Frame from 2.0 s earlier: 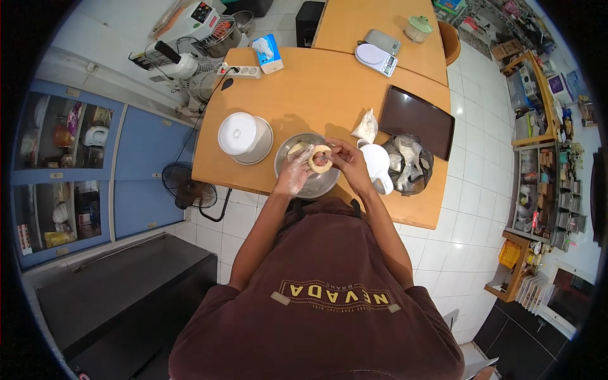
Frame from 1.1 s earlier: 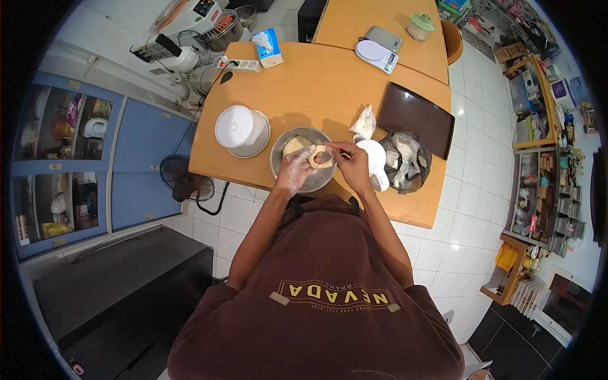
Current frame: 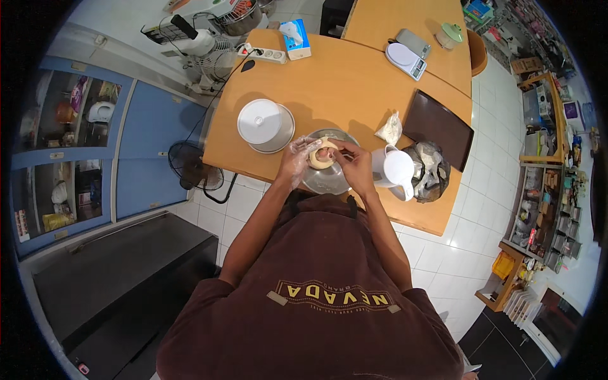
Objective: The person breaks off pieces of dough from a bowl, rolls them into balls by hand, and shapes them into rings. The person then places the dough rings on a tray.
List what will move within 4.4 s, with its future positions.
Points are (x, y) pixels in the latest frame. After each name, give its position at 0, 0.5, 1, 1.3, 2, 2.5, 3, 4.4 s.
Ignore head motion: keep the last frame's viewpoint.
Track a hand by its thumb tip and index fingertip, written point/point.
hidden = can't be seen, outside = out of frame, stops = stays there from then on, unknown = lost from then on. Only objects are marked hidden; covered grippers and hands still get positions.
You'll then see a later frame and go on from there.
small dough ring: (323, 155) (317, 145) (311, 139) (307, 139) (309, 135) (313, 141) (333, 143) (343, 144)
left hand: (317, 140)/(317, 139) (311, 132)/(315, 129) (305, 122)/(310, 123) (301, 125)/(307, 125) (300, 121)/(306, 121) (310, 124)/(314, 124) (326, 126)/(327, 125) (329, 130)/(335, 130)
right hand: (332, 149)/(330, 139) (329, 139)/(326, 129) (320, 140)/(321, 130) (319, 136)/(319, 125) (315, 133)/(318, 122) (326, 132)/(324, 124) (344, 133)/(341, 125) (350, 145)/(351, 133)

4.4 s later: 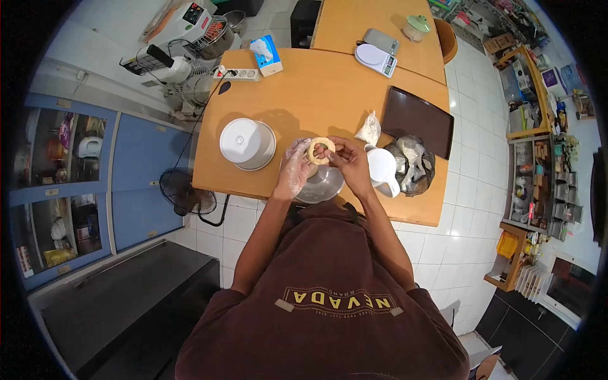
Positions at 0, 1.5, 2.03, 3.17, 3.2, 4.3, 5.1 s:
small dough ring: (321, 151) (321, 153) (325, 157) (324, 162) (323, 162) (321, 157) (324, 167)
left hand: (306, 139)/(312, 138) (315, 143)/(319, 142) (310, 146)/(314, 142) (312, 154)/(316, 147) (311, 154)/(316, 147) (312, 147)/(318, 144) (315, 152)/(320, 150)

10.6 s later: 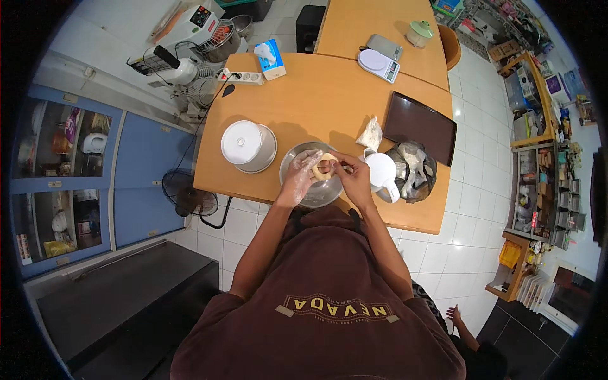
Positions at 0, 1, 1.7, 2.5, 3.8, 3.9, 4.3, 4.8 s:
left hand: (316, 153)/(318, 151) (314, 147)/(318, 146) (319, 152)/(324, 150) (326, 156)/(328, 152) (325, 158)/(326, 155) (326, 159)/(328, 156) (314, 150)/(318, 146) (324, 151)/(331, 149)

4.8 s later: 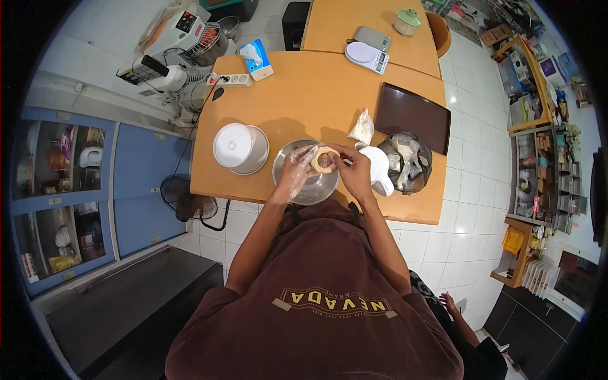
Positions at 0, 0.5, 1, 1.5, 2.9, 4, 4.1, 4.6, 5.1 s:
small dough ring: (324, 160) (324, 163) (369, 162) (390, 176) (419, 111) (392, 90) stops
left hand: (312, 149)/(319, 146) (316, 150)/(323, 147) (349, 153)/(351, 146) (366, 172)/(364, 162) (401, 108)/(398, 104) (381, 99)/(380, 89) stops
right hand: (332, 154)/(330, 144) (331, 153)/(327, 144) (369, 162)/(369, 148) (387, 172)/(385, 161) (419, 115)/(416, 108) (393, 96)/(394, 91) (392, 99)/(394, 91) stops

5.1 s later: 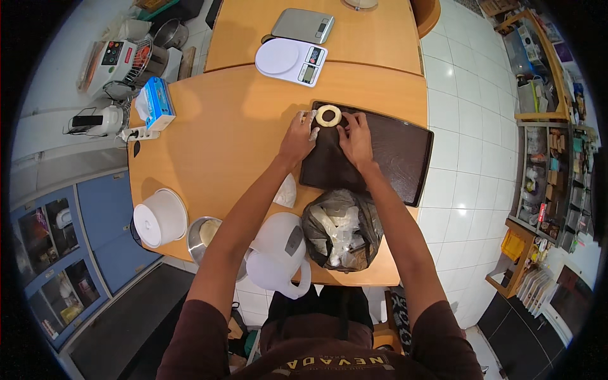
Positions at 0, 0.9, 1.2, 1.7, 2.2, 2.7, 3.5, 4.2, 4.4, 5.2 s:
large lump of dough: (209, 233) (209, 233) (209, 233) (209, 233) (209, 233) (228, 219) (239, 231) (209, 255) (208, 263) (192, 281)
left hand: (316, 127)/(313, 109) (269, 230)/(257, 204) (251, 260)/(241, 243) (205, 286)/(199, 273) (212, 256)/(206, 243) (233, 235)/(214, 216) (234, 236)/(225, 216) (191, 244)/(201, 233) (193, 248)/(201, 239) (193, 282)/(190, 258)
right hand: (341, 126)/(344, 113) (347, 227)/(350, 210) (313, 266)/(309, 252) (224, 281)/(220, 269) (242, 244)/(244, 234) (239, 220)/(246, 208) (241, 233)/(245, 224) (212, 260)/(214, 245) (210, 269)/(213, 255) (200, 288)/(200, 276)

